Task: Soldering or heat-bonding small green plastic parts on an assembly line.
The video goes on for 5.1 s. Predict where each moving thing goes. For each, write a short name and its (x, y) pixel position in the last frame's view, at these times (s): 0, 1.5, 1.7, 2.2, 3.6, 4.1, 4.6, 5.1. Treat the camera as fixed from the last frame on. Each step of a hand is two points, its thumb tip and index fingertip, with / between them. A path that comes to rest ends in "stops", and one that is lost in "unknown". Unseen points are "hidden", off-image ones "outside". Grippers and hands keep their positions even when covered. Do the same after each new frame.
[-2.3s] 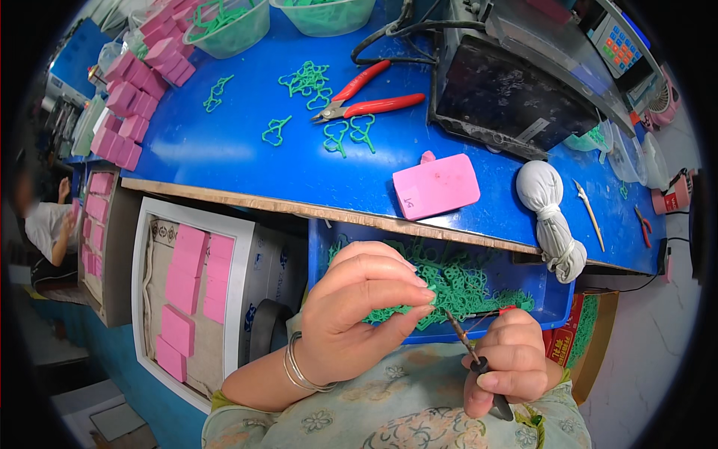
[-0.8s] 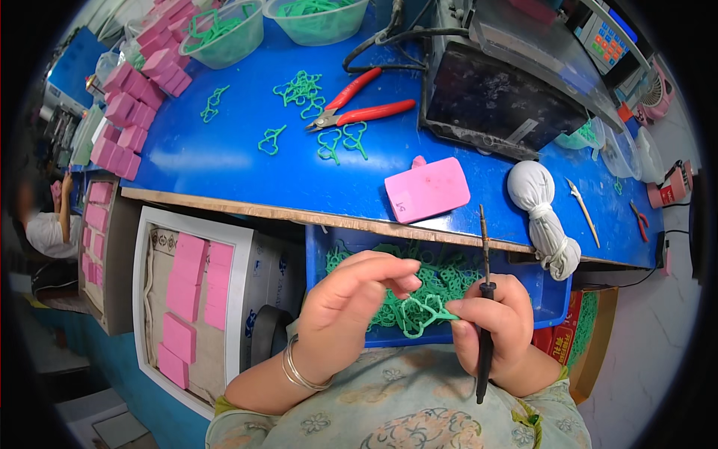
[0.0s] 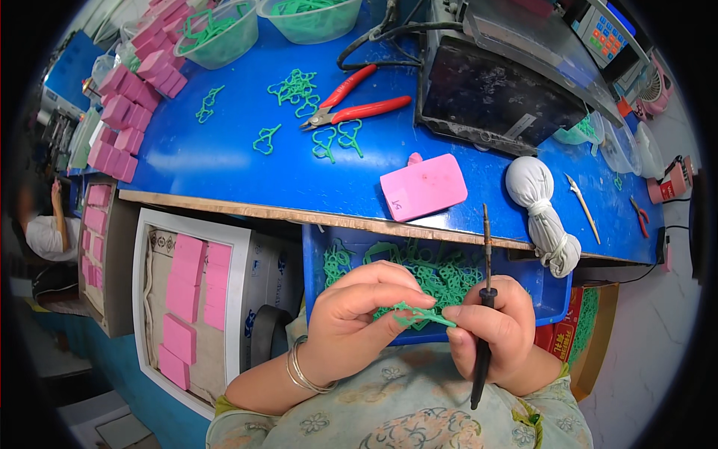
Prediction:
black-handled soldering iron: (488, 297) (488, 277) (487, 277) (519, 327) (476, 363) (629, 306) (678, 296) (664, 261)
small green plastic loop part: (422, 315) (430, 293) (430, 290) (422, 292) (426, 295) (373, 288) (324, 263) hidden
left hand: (415, 316)/(429, 300) (419, 319)/(422, 296) (426, 321)/(427, 294) (422, 323)/(425, 296) (427, 324)/(423, 298) (387, 309)/(379, 295) (332, 278)/(338, 266) (438, 294)/(408, 291)
right hand: (433, 333)/(444, 310) (447, 304)/(455, 291) (446, 304)/(454, 291) (498, 391)/(478, 339) (462, 419)/(445, 376) (595, 332)/(598, 308) unknown

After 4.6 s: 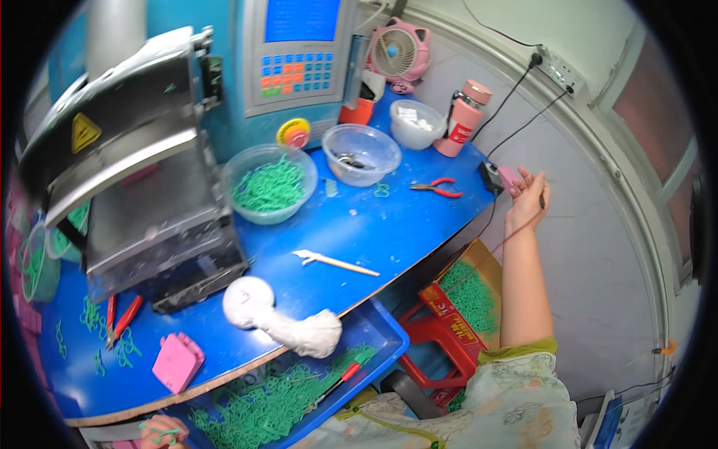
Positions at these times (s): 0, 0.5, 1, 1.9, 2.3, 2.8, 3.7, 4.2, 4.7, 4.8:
black-handled soldering iron: (542, 199) (510, 180) (506, 174) (503, 175) (503, 176) (503, 176) (502, 175) (503, 175) (519, 176) (523, 171)
small green plastic loop part: (165, 433) hidden hidden hidden hidden hidden hidden hidden (217, 402) (229, 401)
left hand: (176, 439)/(173, 432) (198, 437)/(193, 438) (211, 427)/(201, 417) (218, 420)/(205, 404) (219, 419)/(205, 403) (217, 419)/(204, 405) (219, 421)/(205, 412) (220, 419)/(205, 404) (232, 412)/(224, 407) (242, 409)/(232, 398)
right hand: (543, 174)/(531, 173) (503, 172)/(509, 176) (495, 173)/(505, 174) (493, 173)/(504, 173) (493, 173)/(503, 173) (494, 173)/(503, 174) (493, 173)/(502, 174) (493, 172)/(503, 174) (509, 163)/(511, 171) (517, 157)/(514, 163)

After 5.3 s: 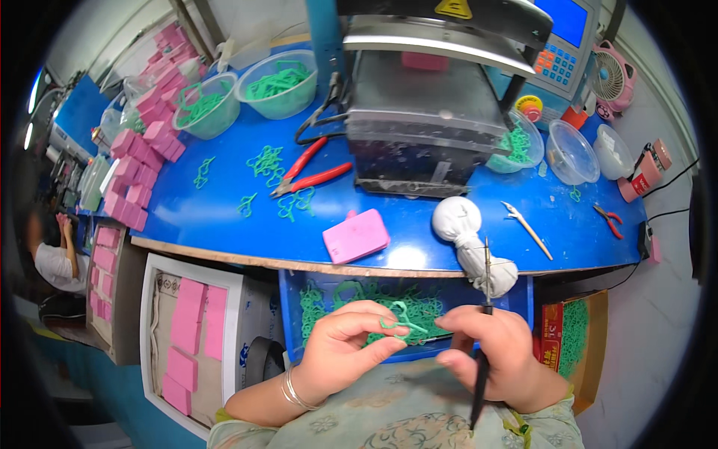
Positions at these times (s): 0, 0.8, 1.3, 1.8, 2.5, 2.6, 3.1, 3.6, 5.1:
black-handled soldering iron: (487, 313) (455, 323) (462, 321) (451, 317) (448, 318) (444, 319) (430, 303) (439, 323) (450, 326)
small green plastic loop part: (402, 322) (382, 333) (389, 332) (391, 331) (375, 329) (372, 329) (371, 324) (381, 336) (392, 333)
left hand: (396, 346)/(399, 328) (372, 341)/(379, 316) (385, 348)/(386, 315) (386, 352)/(385, 328) (371, 342)/(369, 319) (369, 340)/(367, 318) (367, 350)/(353, 301) (373, 347)/(375, 328) (388, 343)/(384, 318)
right hand: (439, 356)/(448, 327) (396, 344)/(408, 328) (405, 345)/(419, 330) (401, 343)/(412, 326) (391, 344)/(396, 327) (388, 346)/(392, 329) (388, 336)/(397, 323) (386, 348)/(399, 336) (406, 343)/(409, 328)

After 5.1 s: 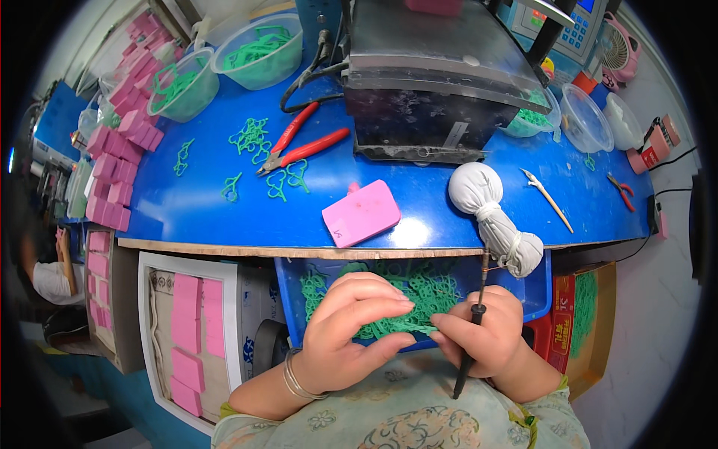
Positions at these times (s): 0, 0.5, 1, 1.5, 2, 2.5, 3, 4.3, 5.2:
black-handled soldering iron: (478, 313) (469, 305) (457, 304) (470, 302) (492, 313) (451, 297) (441, 294) (479, 313) (473, 293)
left hand: (411, 337)/(407, 311) (412, 342)/(412, 319) (417, 343)/(418, 324) (409, 336)/(405, 319) (403, 329)/(400, 312) (413, 334)/(409, 316) (420, 335)/(422, 320) (400, 328)/(403, 306) (412, 334)/(405, 320)
right hand: (429, 334)/(434, 319) (430, 328)/(432, 311) (428, 331)/(421, 313) (430, 327)/(430, 311) (437, 334)/(442, 320) (424, 324)/(422, 312) (415, 324)/(410, 308) (429, 341)/(434, 326) (433, 316)/(436, 304)

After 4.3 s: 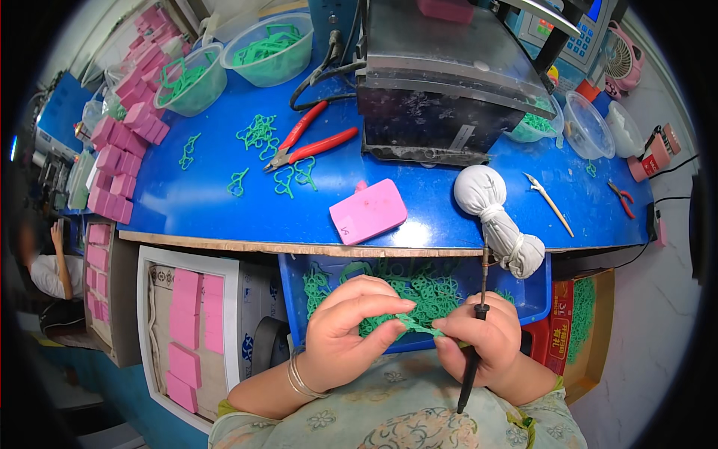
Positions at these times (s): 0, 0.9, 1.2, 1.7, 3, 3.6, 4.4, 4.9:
black-handled soldering iron: (481, 312) (475, 292) (475, 294) (471, 301) (627, 290) (512, 310) (460, 316) (458, 310)
small green plastic loop part: (415, 326) (428, 318) (429, 312) (422, 314) hidden hidden hidden hidden
small green plastic loop part: (237, 182) (237, 182) (237, 182) (237, 182) (238, 183) (267, 209) (400, 331) (401, 325)
left hand: (403, 326)/(407, 303) (415, 332)/(409, 318) (415, 333)/(409, 315) (417, 349)/(405, 275) (265, 200)/(243, 174) (279, 228)/(258, 220) (395, 339)/(395, 317) (397, 336)/(396, 318)
right hand: (432, 340)/(438, 323) (436, 315)/(439, 303) (437, 316)/(441, 306) (439, 325)/(441, 318) (628, 315)/(605, 270) (471, 356)/(478, 325) (405, 343)/(416, 327) (409, 337)/(417, 322)

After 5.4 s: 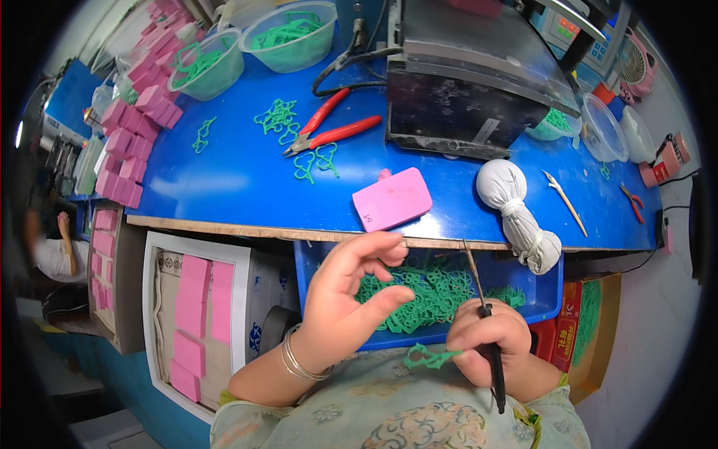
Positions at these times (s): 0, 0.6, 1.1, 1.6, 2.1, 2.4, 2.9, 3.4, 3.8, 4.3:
black-handled soldering iron: (485, 313) (484, 316) (494, 296) (489, 301) (486, 365) (475, 365) (472, 365) (497, 332) (477, 330) (488, 361)
small green plastic loop part: (427, 358) (430, 360) (438, 318) (429, 320) (430, 311) (428, 309) (424, 306) (425, 303) (435, 317) (432, 314)
left hand: (410, 298)/(399, 244) (384, 277)/(378, 287) (400, 315)/(387, 301) (418, 327)/(426, 310) (414, 316)/(425, 303) (415, 315)/(425, 302) (414, 311)/(421, 299) (413, 310)/(421, 299) (424, 321)/(431, 306) (423, 317)/(428, 304)
right hand: (443, 355)/(448, 340) (445, 360)/(449, 345) (446, 327)/(458, 312) (432, 344)/(448, 314) (466, 409)/(482, 375) (451, 405)/(472, 377) (449, 405)/(468, 376) (460, 369)/(475, 355) (462, 362)/(474, 344) (475, 401)/(481, 375)

